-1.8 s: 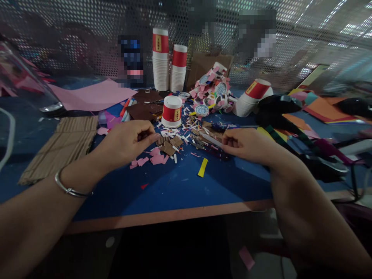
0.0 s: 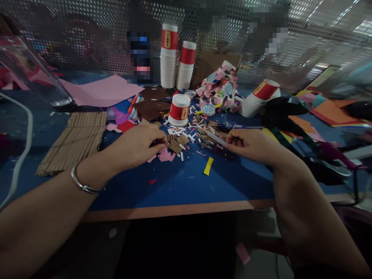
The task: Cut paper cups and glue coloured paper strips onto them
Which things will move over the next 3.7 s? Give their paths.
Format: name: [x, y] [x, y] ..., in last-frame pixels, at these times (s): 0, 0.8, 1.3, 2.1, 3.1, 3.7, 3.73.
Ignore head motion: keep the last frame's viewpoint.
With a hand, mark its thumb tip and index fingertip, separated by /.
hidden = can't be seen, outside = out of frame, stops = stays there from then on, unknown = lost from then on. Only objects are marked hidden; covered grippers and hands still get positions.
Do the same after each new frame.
red and white paper cup: [179, 109] [179, 109] [179, 109] [180, 109] [198, 112] [197, 110] [196, 110]
long translucent glue stick: [218, 140] [218, 141] [219, 144] [225, 151] stops
left hand: [165, 145]/[163, 148] [172, 149]/[177, 149] [171, 152]/[176, 149] [177, 118]/[168, 89] [186, 128]/[189, 106] [189, 126]/[201, 99] [190, 126]/[201, 97]
right hand: [225, 147]/[230, 148] [225, 149]/[230, 150] [225, 153]/[229, 155] [234, 133]/[236, 136] [204, 124]/[204, 122] [208, 119]/[207, 120] [209, 118]/[208, 119]

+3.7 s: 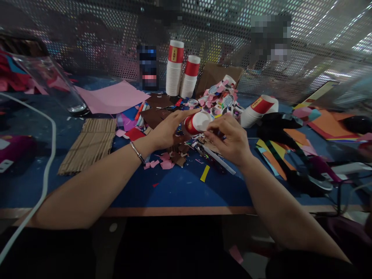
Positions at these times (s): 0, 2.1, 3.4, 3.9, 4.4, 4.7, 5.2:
red and white paper cup: [197, 122] [208, 112] [180, 131] [186, 134] [192, 137] [196, 143] [193, 130]
small dark snips: hidden hidden [218, 158] [212, 137] [216, 132] [220, 132] [211, 135]
right hand: [207, 133]/[206, 133] [221, 124]/[224, 123] [216, 151]/[220, 155] [212, 133]/[215, 131] [207, 133]/[217, 129] [210, 137]/[219, 133] [211, 140]/[211, 135]

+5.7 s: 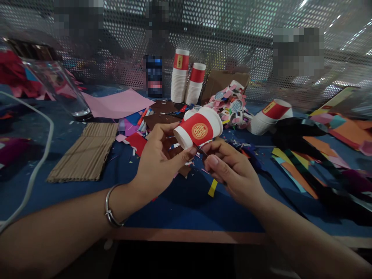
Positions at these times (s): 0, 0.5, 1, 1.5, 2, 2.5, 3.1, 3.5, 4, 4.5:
red and white paper cup: [199, 129] [196, 130] [195, 131] [194, 131] [193, 132] [193, 132] [202, 138] [203, 133] stops
left hand: [201, 151]/[182, 128] [198, 152]/[180, 127] [196, 149]/[176, 129] [195, 149]/[175, 132] [195, 150]/[176, 132] [193, 152]/[180, 132] [195, 157]/[189, 137] [206, 155]/[186, 136] [206, 156]/[188, 136] [201, 153]/[190, 138]
right hand: [206, 157]/[201, 156] [204, 153]/[203, 160] [204, 150]/[207, 158] [202, 150]/[205, 158] [200, 150]/[204, 159] [202, 150]/[206, 161] [203, 150]/[209, 165] [206, 145]/[207, 161] [205, 147]/[208, 160] [205, 148]/[207, 157]

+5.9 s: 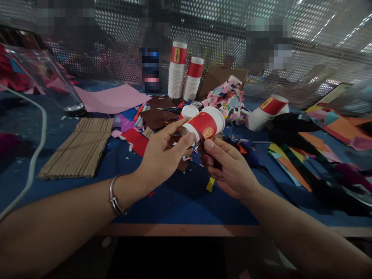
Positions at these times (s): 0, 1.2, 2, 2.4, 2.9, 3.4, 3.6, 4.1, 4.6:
small dark snips: [204, 146] [204, 150] [204, 151] [205, 148] [206, 150] stops
left hand: [196, 134]/[193, 119] [197, 139]/[197, 122] [194, 145]/[196, 122] [201, 140]/[194, 122] [197, 144]/[194, 123] [198, 147]/[198, 126] [201, 148]/[199, 122] [200, 150]/[200, 121] [202, 140]/[199, 121]
right hand: [203, 140]/[204, 148] [201, 144]/[205, 153] [202, 148]/[205, 157] [204, 144]/[205, 153] [206, 144]/[207, 156] [204, 145]/[207, 157] stops

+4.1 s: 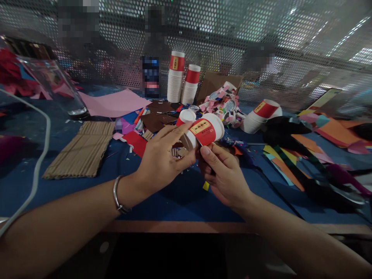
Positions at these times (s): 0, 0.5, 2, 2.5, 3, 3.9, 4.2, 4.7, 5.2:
left hand: [196, 151]/[196, 124] [197, 141]/[196, 125] [200, 150]/[193, 123] [194, 153]/[194, 126] [197, 155]/[194, 124] [199, 149]/[194, 123] [194, 153]/[194, 121] [192, 156]/[195, 125] [197, 146]/[195, 128]

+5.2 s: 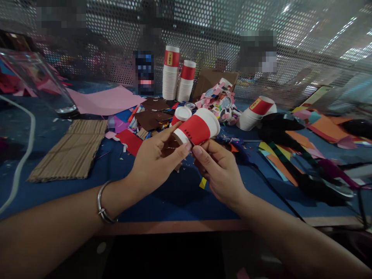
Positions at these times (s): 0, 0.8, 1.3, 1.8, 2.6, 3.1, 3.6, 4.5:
left hand: [193, 144]/[191, 125] [193, 149]/[187, 123] [190, 149]/[189, 123] [193, 151]/[190, 123] [191, 147]/[187, 118] [191, 144]/[188, 124] stops

